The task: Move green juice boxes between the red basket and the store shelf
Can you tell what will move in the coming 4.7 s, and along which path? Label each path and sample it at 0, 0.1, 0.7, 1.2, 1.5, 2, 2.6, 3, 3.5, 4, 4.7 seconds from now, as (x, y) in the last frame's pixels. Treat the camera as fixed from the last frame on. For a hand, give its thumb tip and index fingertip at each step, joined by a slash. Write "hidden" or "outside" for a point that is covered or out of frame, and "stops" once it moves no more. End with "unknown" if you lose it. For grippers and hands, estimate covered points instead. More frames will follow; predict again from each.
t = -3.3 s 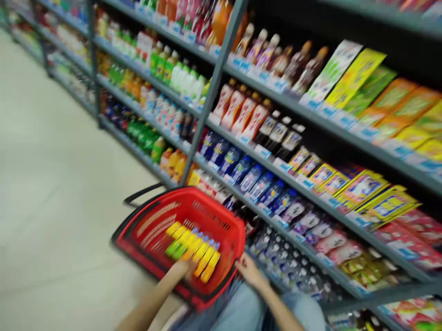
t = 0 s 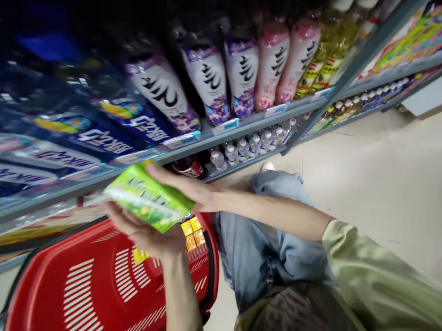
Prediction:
green juice box: (146, 197) (164, 180) (94, 248) (116, 246) (134, 232) (141, 229) (132, 246) (75, 279) (51, 299) (11, 330) hidden
left hand: (151, 234)/(119, 205) (168, 231)/(137, 207) (199, 218)/(168, 215) (198, 215)/(170, 209) (177, 219)/(164, 204) (184, 215)/(169, 203) (197, 219)/(201, 215) (114, 253)/(108, 228) unknown

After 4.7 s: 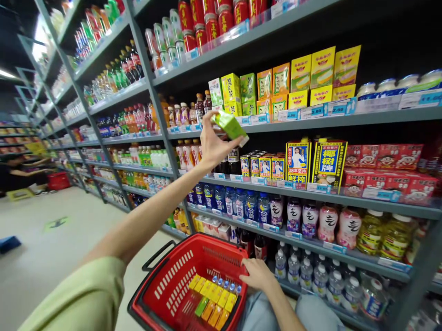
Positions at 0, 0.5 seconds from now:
green juice box: (230, 127) (246, 92)
left hand: (244, 139)/(220, 110) (258, 104)/(239, 78)

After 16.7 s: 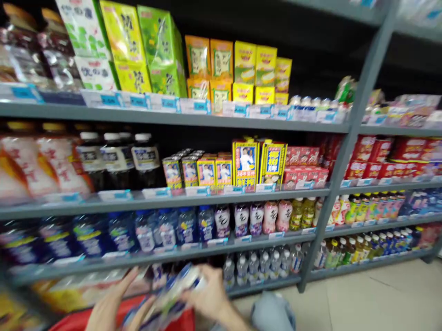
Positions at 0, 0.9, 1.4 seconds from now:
pack of small white bottles with blue caps: (168, 299) (184, 290) (166, 313)
right hand: (176, 302)/(187, 279) (229, 254)/(208, 270) (222, 253)/(202, 283)

